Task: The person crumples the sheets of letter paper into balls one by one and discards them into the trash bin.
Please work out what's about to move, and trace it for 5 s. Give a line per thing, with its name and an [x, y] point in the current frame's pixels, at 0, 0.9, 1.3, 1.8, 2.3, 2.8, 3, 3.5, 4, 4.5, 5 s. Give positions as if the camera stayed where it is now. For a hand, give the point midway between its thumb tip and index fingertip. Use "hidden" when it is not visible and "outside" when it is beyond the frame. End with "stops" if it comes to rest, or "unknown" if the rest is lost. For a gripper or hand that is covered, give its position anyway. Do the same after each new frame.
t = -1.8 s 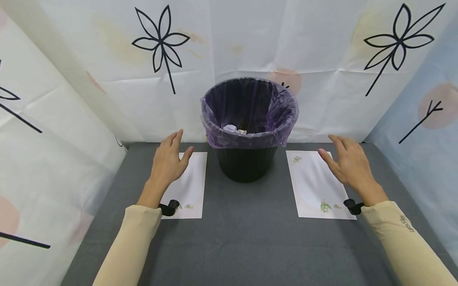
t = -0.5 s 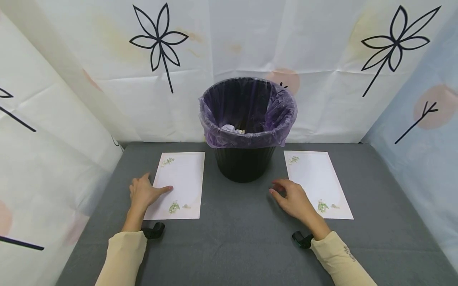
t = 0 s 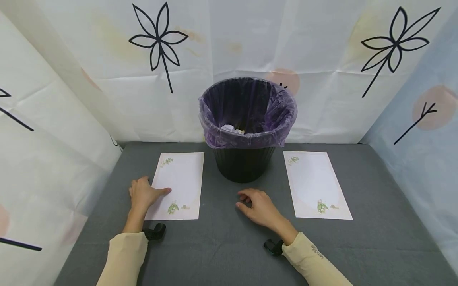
white floral letter paper: [177, 185] [183, 188] [182, 188] [180, 188] [186, 191] [204, 199] [211, 199] [232, 189] [253, 182] [259, 179] [254, 179]
left hand: [155, 185] [153, 189] [155, 196] [156, 197] [145, 163] [170, 166] [174, 169] [180, 168] [201, 173] [205, 175] [211, 176]
right hand: [236, 200] [203, 200] [204, 197] [205, 192] [213, 185] [224, 189] [234, 187] [274, 178] [298, 173] [312, 180] [289, 193]

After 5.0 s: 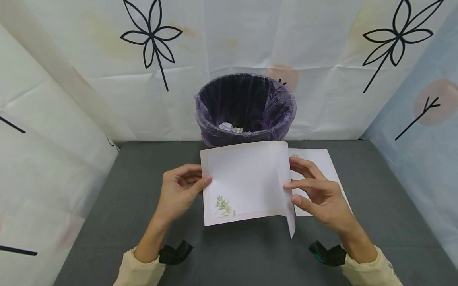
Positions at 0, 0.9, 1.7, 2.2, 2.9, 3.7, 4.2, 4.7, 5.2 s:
white floral letter paper: [252, 181] [263, 183] [267, 185] [263, 184] [264, 187] [257, 186] [256, 186] [258, 182] [264, 175]
left hand: [208, 177] [231, 183] [252, 181] [252, 181] [252, 184] [245, 178] [246, 180] [250, 181] [253, 176]
right hand: [288, 194] [276, 178] [277, 171] [268, 172] [275, 168] [280, 197] [273, 189] [273, 182] [278, 178]

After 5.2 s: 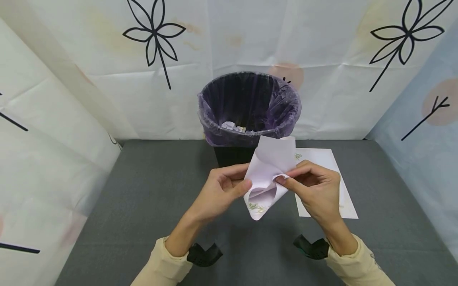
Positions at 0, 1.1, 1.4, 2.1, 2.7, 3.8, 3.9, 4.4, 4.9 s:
white floral letter paper: [268, 176] [264, 163] [263, 159] [269, 156] [272, 163] [263, 168] [263, 168] [261, 166] [264, 167]
left hand: [256, 176] [255, 164] [253, 161] [256, 159] [264, 174] [264, 169] [263, 170] [260, 163] [262, 165]
right hand: [282, 179] [274, 175] [269, 178] [273, 171] [284, 160] [272, 176] [271, 176] [276, 168] [278, 164]

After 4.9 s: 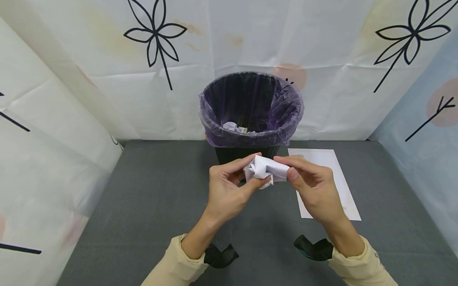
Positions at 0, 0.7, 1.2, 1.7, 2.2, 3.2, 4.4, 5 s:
white floral letter paper: [266, 169] [271, 170] [272, 166] [270, 166] [273, 166] [276, 160] [273, 152] [262, 69]
left hand: [264, 167] [267, 166] [268, 164] [261, 161] [261, 156] [270, 160] [264, 153] [251, 72]
right hand: [280, 165] [276, 172] [275, 169] [280, 164] [277, 165] [285, 161] [281, 156] [266, 75]

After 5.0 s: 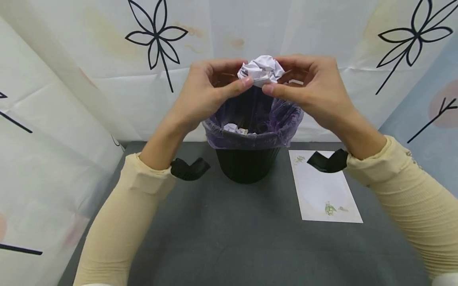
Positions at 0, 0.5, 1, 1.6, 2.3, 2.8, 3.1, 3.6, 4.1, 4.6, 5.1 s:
white floral letter paper: [261, 71] [259, 43] [260, 38] hidden hidden hidden hidden hidden hidden hidden hidden
left hand: [250, 74] [249, 45] [250, 43] [239, 55] [243, 111] [246, 153] [247, 171] [260, 191] [286, 203] [299, 206] [298, 206]
right hand: [265, 77] [262, 51] [264, 46] [269, 54] [298, 101] [312, 139] [318, 155] [329, 169] [337, 175] [334, 177] [333, 177]

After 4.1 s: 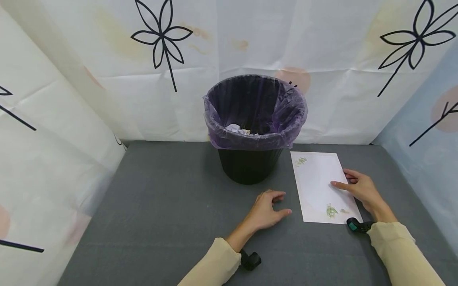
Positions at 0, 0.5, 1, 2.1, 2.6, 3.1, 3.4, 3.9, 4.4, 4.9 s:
white floral letter paper: [324, 186] [323, 186] [321, 186] [318, 187] [326, 182] [334, 172] [328, 172] [301, 162] [280, 156] [271, 159]
left hand: [288, 203] [301, 207] [299, 207] [299, 202] [293, 192] [291, 186] [276, 184] [234, 169] [212, 160] [205, 156]
right hand: [339, 177] [336, 179] [334, 179] [337, 175] [343, 171] [360, 166] [368, 162] [353, 164] [334, 166] [330, 166]

